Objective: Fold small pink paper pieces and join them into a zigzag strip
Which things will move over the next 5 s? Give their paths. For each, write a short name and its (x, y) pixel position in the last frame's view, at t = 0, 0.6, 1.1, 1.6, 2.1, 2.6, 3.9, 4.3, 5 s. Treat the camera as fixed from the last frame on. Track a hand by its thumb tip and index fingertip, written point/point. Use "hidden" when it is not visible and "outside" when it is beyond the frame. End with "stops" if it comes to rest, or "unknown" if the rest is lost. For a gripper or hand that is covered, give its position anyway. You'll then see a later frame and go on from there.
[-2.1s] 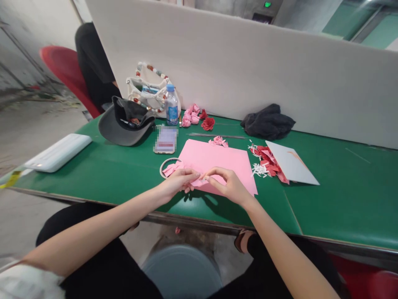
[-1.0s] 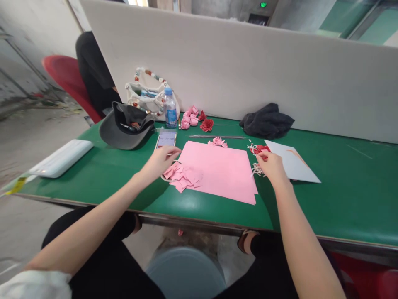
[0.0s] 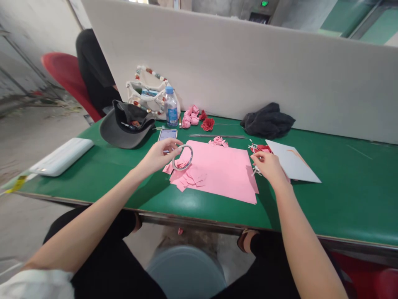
white tape roll: (182, 158) (181, 148) (199, 164) (209, 179) (197, 159) (206, 168) (199, 168) (196, 166) (201, 174)
bunch of folded pink paper petals: (218, 142) (218, 142) (217, 141) (219, 141) (225, 140) (216, 168) stops
left hand: (183, 151)/(183, 146) (176, 140)/(178, 136) (191, 156)/(194, 157) (202, 174)/(203, 173) (190, 158)/(193, 157) (202, 170)/(203, 167) (197, 173)/(202, 157) (189, 168)/(197, 154) (193, 171)/(203, 163)
right hand: (253, 157)/(252, 160) (233, 154)/(230, 150) (207, 142)/(211, 137) (219, 140)/(214, 138) (224, 140)/(219, 138) (220, 155)/(214, 150) (213, 163)/(209, 156) (208, 174)/(201, 166) (209, 177)/(199, 176)

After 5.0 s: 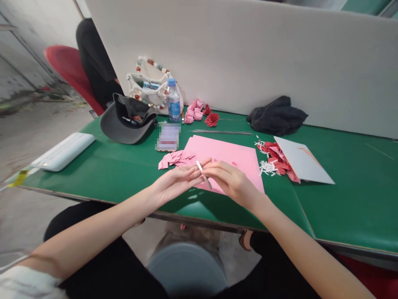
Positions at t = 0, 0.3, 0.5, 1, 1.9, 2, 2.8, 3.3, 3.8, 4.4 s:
white tape roll: (203, 174) (200, 164) (210, 160) (204, 171) (197, 173) (197, 172) (179, 146) (188, 157) (190, 163) (192, 167)
left hand: (195, 170)/(206, 161) (194, 170)/(201, 159) (200, 171)/(201, 170) (205, 179)/(212, 176) (202, 175)/(204, 182) (202, 175)/(205, 181) (183, 149)/(186, 157) (196, 160)/(199, 155) (206, 180)/(201, 158) (202, 176)/(201, 163)
right hand: (212, 178)/(202, 176) (211, 172)/(207, 168) (227, 159)/(221, 160) (218, 165)/(213, 159) (212, 170)/(215, 158) (210, 171)/(212, 159) (222, 172)/(220, 164) (235, 164)/(233, 147) (225, 163)/(224, 146) (207, 174)/(217, 154)

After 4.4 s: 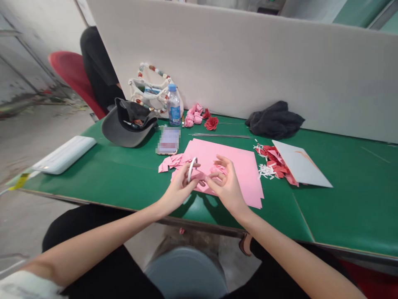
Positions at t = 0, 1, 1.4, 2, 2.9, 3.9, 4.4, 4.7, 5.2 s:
right hand: (207, 178)/(217, 158) (208, 175)/(215, 161) (207, 177)/(214, 164) (206, 178)/(209, 166) (207, 178)/(207, 171) (209, 177)/(208, 170) (209, 177)/(206, 172) (208, 179)/(205, 176) (207, 180)/(202, 181)

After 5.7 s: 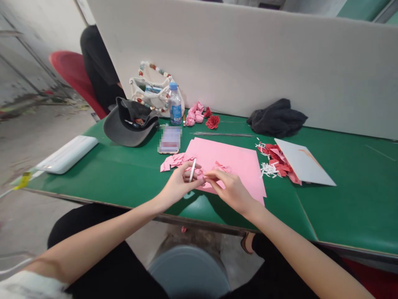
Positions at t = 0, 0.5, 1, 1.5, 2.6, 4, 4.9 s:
right hand: (209, 181)/(204, 179) (210, 177)/(208, 172) (208, 178)/(209, 174) (210, 179)/(207, 179) (211, 179)/(207, 177) (283, 159)/(276, 157) unknown

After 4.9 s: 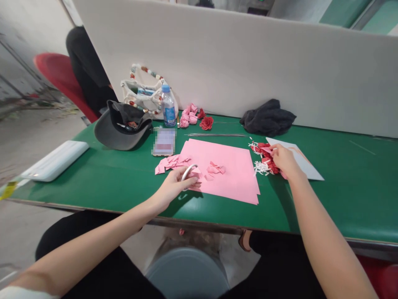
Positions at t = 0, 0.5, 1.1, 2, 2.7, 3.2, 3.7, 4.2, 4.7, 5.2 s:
small folded pink paper piece: (197, 176) (198, 177) (203, 179) (201, 181) (204, 177) (209, 181) hidden hidden hidden hidden
left hand: (201, 179)/(198, 175) (201, 179)/(198, 175) (203, 181)/(203, 178) (204, 187)/(200, 180) (201, 178)/(202, 173) (199, 176)/(200, 174) (202, 181)/(205, 177) (204, 182)/(206, 184) (201, 181)/(205, 183) (192, 171)/(196, 175)

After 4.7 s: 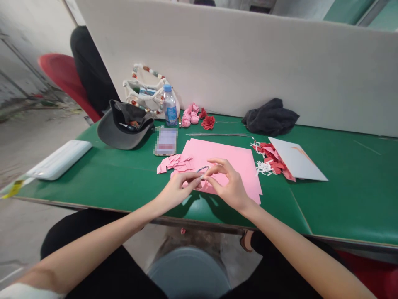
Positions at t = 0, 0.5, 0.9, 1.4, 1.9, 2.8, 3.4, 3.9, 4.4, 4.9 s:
white tape roll: (199, 174) (191, 168) (189, 158) (186, 162) (191, 167) (190, 169) stops
left hand: (203, 180)/(207, 183) (195, 171)/(198, 174) (187, 158)/(192, 161) (201, 178)/(195, 156) (201, 179)/(196, 162) (201, 180)/(196, 164) (200, 179)/(196, 163) (201, 179)/(197, 165) stops
right hand: (208, 178)/(208, 163) (214, 182)/(214, 183) (214, 176)/(205, 159) (211, 176)/(205, 157) (212, 170)/(215, 150) (206, 175)/(209, 164) (204, 176)/(210, 163) (208, 176)/(206, 171) (210, 176)/(204, 169) (203, 182)/(203, 169)

